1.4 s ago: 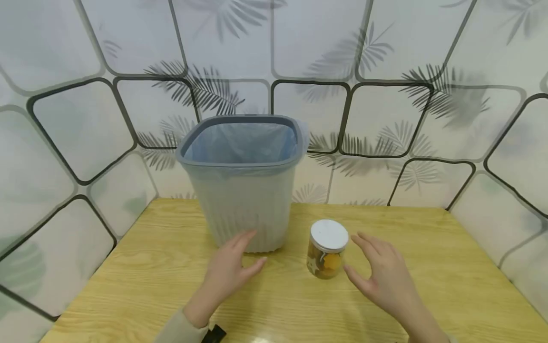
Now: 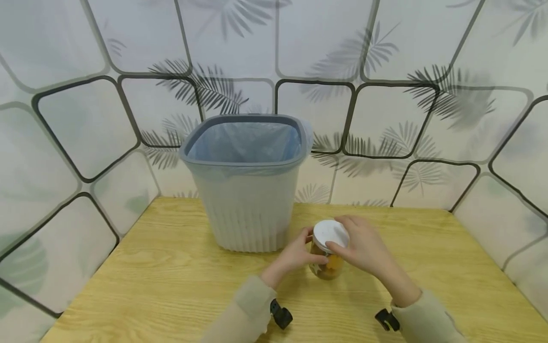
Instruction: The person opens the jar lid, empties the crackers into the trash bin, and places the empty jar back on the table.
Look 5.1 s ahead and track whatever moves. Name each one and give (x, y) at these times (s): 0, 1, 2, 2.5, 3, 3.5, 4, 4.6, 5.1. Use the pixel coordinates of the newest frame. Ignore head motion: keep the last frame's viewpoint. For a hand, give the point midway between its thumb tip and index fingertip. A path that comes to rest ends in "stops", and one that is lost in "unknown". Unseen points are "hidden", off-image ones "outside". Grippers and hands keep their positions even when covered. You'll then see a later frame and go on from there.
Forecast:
clear plastic cracker jar: (326, 259) (323, 262) (314, 281) (312, 281) stops
white round jar lid: (330, 234) (327, 237) (318, 255) stops
left hand: (323, 241) (324, 242) (317, 262) (314, 262) (315, 264) (314, 265) (316, 267) (315, 270) (316, 264)
right hand: (331, 231) (320, 234) (311, 252) (309, 257) (308, 259) stops

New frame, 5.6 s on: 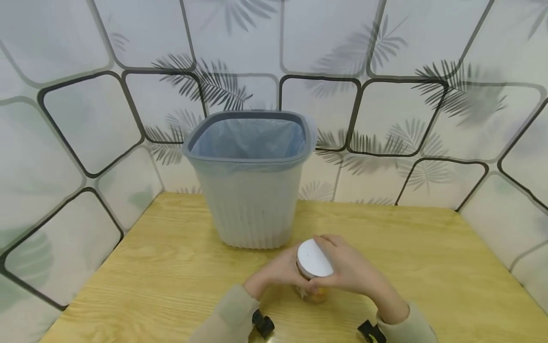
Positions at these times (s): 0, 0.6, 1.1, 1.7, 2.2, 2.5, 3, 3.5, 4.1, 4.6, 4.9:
left hand: (321, 263) (319, 269) (322, 263) (319, 264) (319, 270) (319, 275) (321, 264) (321, 267) stops

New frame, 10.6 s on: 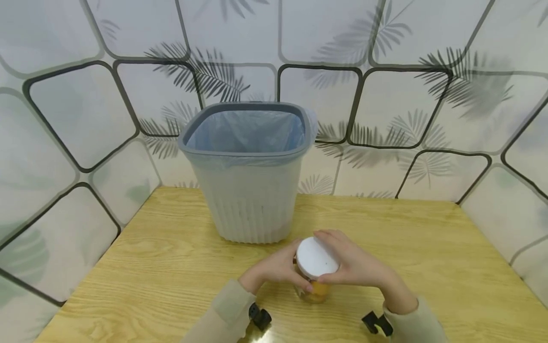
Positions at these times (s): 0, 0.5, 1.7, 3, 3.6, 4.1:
right hand: (315, 255) (319, 255) (321, 256) (329, 250) (325, 249) (316, 258)

